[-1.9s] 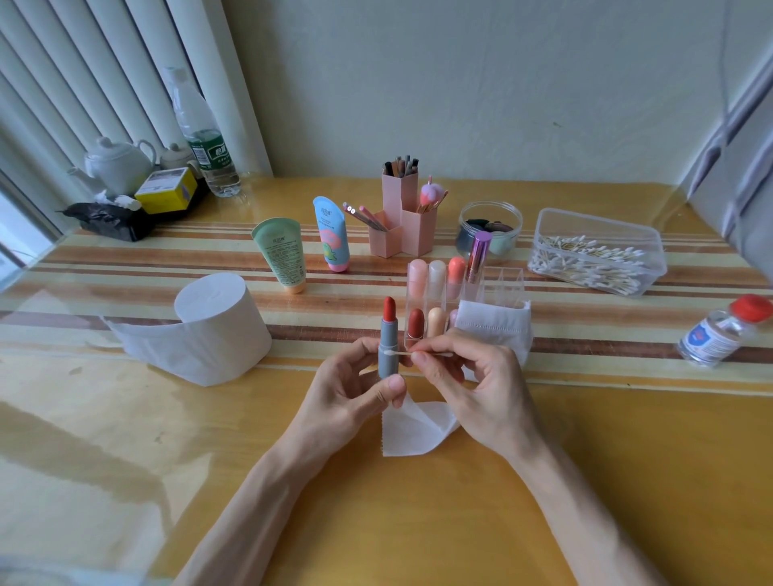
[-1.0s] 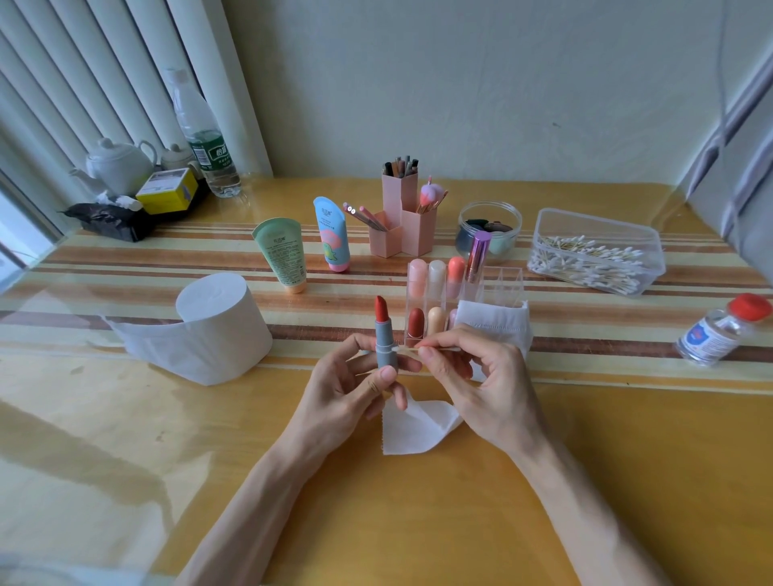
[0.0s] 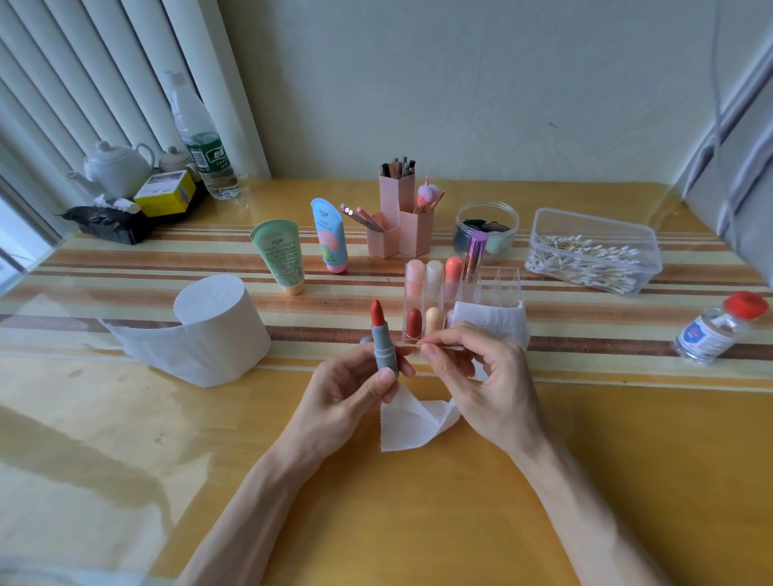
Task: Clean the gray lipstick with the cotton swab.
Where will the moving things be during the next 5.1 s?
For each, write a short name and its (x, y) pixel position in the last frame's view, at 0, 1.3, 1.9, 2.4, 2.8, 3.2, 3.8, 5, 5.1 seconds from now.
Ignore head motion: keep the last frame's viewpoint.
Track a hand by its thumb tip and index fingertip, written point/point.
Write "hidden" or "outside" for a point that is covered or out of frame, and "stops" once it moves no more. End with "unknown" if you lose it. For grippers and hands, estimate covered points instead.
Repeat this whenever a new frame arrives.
gray lipstick: (384, 346) (363, 310) (381, 314) stops
gray lipstick cap: (365, 342) (365, 342) (365, 342) (365, 342) (365, 342) (365, 340) (374, 353) stops
cotton swab: (419, 346) (446, 319) (448, 319) (448, 319) (446, 320) (436, 327) (408, 352) stops
left hand: (392, 369)/(406, 370) (366, 324)/(365, 306) (387, 331)/(380, 316) (381, 338)/(380, 313) (332, 330)/(358, 312) (369, 348)/(368, 334) (372, 360)/(381, 351) stops
right hand: (428, 350)/(423, 349) (451, 327)/(448, 323) (453, 325)/(449, 322) (453, 326)/(449, 323) (451, 327)/(446, 325) (442, 333)/(437, 335) (420, 352)/(417, 346) (416, 351)/(413, 357) (417, 351)/(415, 355)

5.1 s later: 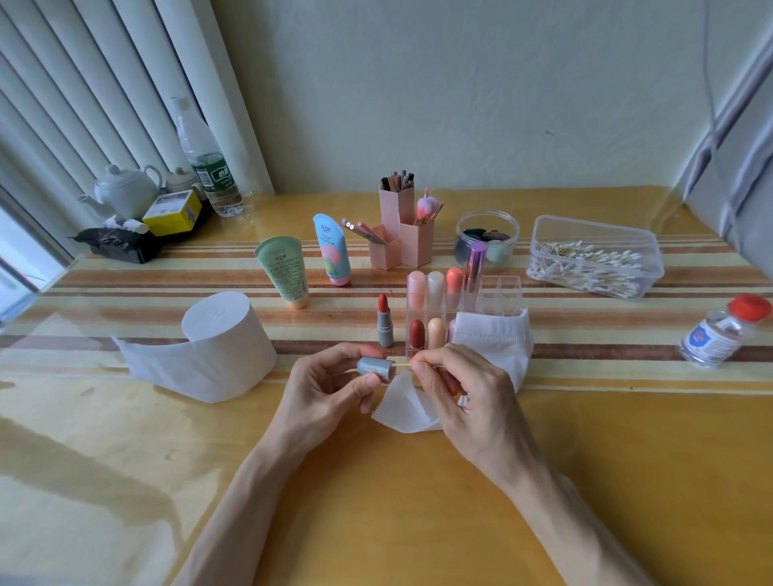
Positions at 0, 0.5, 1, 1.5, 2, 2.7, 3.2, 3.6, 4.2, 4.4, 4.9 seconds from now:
gray lipstick cap: (376, 369) (375, 368) (375, 369) (373, 364) (381, 368) (379, 365) (376, 362) (374, 361) (357, 345) (350, 342) (338, 336)
cotton swab: (406, 365) (408, 369) (406, 372) (420, 361) (487, 321) (563, 329) (600, 313) (549, 345) (554, 355) stops
folded white tissue: (494, 340) (494, 340) (494, 340) (494, 340) (481, 355) (542, 372) (561, 361) (547, 364) (566, 367) stops
left hand: (378, 376)/(384, 359) (377, 377)/(382, 360) (377, 378)/(382, 360) (379, 376)/(371, 363) (386, 378)/(378, 370) (384, 377)/(380, 371) (381, 376)/(372, 367) (379, 372)/(373, 366) (360, 356)/(359, 342) (351, 349)/(360, 333) (375, 331)/(363, 306)
right hand: (420, 362)/(418, 366) (420, 367)/(422, 375) (415, 369)/(413, 376) (432, 357)/(430, 369) (499, 322)/(490, 330) (579, 343)/(573, 347) (611, 326)/(611, 328) (549, 364)/(554, 363) (557, 337)/(553, 335) (468, 352)/(468, 348) (425, 361)/(423, 357)

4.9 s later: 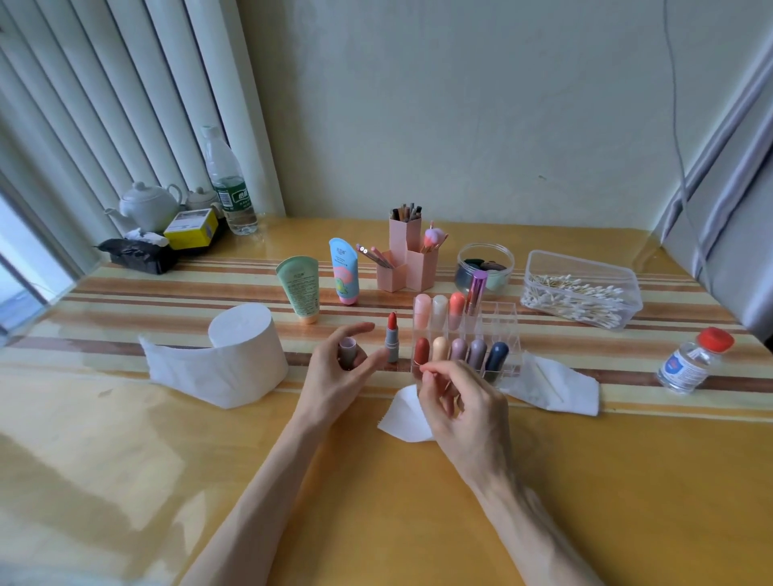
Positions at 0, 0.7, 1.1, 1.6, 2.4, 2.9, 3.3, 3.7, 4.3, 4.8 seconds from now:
gray lipstick: (391, 340) (394, 346) (400, 363) (407, 367) (409, 371) (440, 352) (427, 363) (422, 373) (506, 347) (517, 356)
gray lipstick cap: (348, 350) (353, 353) (357, 367) (357, 372) (360, 377) (374, 358) (381, 359) (394, 363) (488, 328) (518, 339)
left hand: (384, 347)/(373, 324) (391, 337)/(397, 336) (407, 364)/(394, 374) (399, 360)/(405, 353) (406, 363)/(406, 357) (373, 344)/(392, 324) (389, 368)/(383, 354) (402, 367)/(397, 340) (499, 335)/(483, 320) (520, 349)/(517, 333)
right hand: (430, 375)/(428, 372) (417, 366)/(415, 350) (410, 380)/(407, 359) (411, 382)/(410, 365) (411, 381)/(421, 370) (450, 366)/(453, 342) (438, 377)/(442, 353) (423, 385)/(430, 359) (577, 352)/(544, 343) (600, 355)/(565, 339)

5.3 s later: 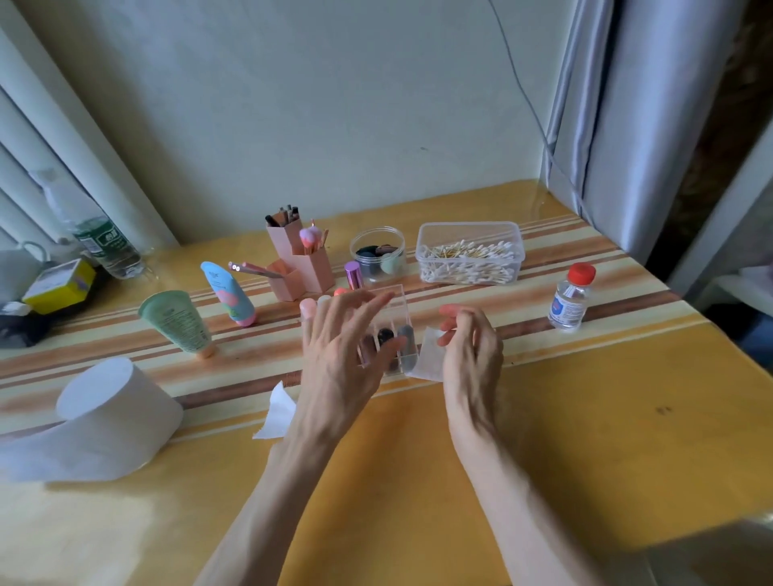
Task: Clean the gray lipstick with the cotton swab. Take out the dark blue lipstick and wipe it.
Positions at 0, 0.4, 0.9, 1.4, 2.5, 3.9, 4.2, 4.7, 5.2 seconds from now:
crumpled white tissue: (278, 414) (278, 414) (239, 339) (270, 316) (257, 371) (303, 444) (258, 452) stops
dark blue lipstick: (389, 352) (389, 352) (389, 352) (389, 352) (389, 352) (389, 352) (389, 352) (362, 352) (316, 372)
dark blue lipstick cap: (385, 336) (385, 336) (385, 336) (385, 336) (385, 336) (385, 336) (385, 336) (339, 342) (281, 367)
left hand: (391, 335)/(379, 297) (319, 437)/(302, 403) (260, 356)/(255, 352) (289, 318)/(297, 322) (262, 394)/(295, 356) (356, 465)/(387, 422) (335, 421)/(359, 394) (330, 375)/(330, 353) (282, 367)/(300, 379)
right hand: (467, 313)/(440, 312) (456, 318)/(430, 316) (456, 318)/(426, 318) (446, 315)/(422, 312) (443, 318)/(422, 314) (402, 343)/(395, 325) (376, 346)/(386, 333) (343, 355)/(332, 326) (316, 387)/(316, 356)

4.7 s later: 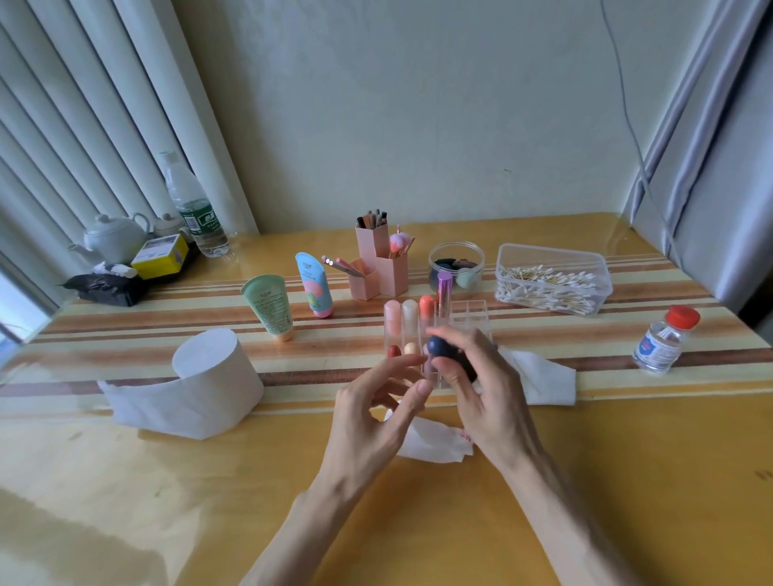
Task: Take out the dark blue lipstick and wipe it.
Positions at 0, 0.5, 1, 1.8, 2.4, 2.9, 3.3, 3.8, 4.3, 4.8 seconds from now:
crumpled white tissue: (429, 440) (429, 440) (429, 440) (429, 440) (429, 440) (429, 440) (429, 440) (429, 440) (401, 427) (417, 389)
dark blue lipstick: (457, 360) (405, 371) (416, 368) (397, 375) (391, 387) (385, 385) (384, 384) (388, 386) (338, 356) (359, 364)
dark blue lipstick cap: (438, 347) (376, 361) (331, 355) hidden hidden hidden hidden (335, 378) stops
left hand: (429, 377)/(426, 356) (378, 362)/(391, 376) (336, 357)/(336, 358) (381, 375)/(386, 368) (373, 366)/(390, 368) (372, 366)/(387, 369) (371, 365)/(390, 373) (372, 370)/(395, 364) (348, 360)/(367, 371) (367, 371)/(386, 375)
right hand: (439, 359)/(431, 330) (405, 387)/(407, 357) (422, 382)/(418, 361) (403, 389)/(406, 372) (406, 384)/(390, 401) (402, 385)/(381, 399) (400, 378)/(389, 410) (405, 375)/(385, 422) (425, 408)/(417, 404) (416, 393)/(422, 400)

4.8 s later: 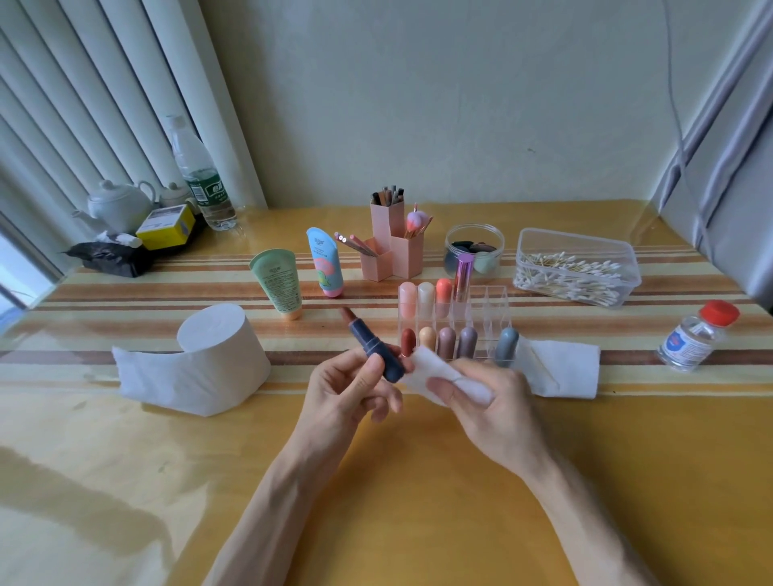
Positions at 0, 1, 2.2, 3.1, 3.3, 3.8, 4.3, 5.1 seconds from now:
crumpled white tissue: (443, 378) (423, 359) (433, 355) stops
dark blue lipstick: (374, 347) (427, 372) (441, 364) (445, 363) (444, 359) (442, 361) (445, 364) (438, 365)
left hand: (383, 356)/(401, 360) (419, 376)/(438, 402) (422, 370)/(446, 406) (417, 369)/(439, 397) (428, 382)/(427, 375) (423, 377)/(424, 379) (415, 371)/(436, 395) (420, 378)/(434, 389)
right hand: (432, 380)/(437, 387) (441, 384)/(432, 364) (440, 364)/(430, 386) (447, 360)/(435, 387) (442, 367)/(425, 374) (441, 365)/(427, 374) (446, 363)/(432, 379) (442, 360)/(427, 382)

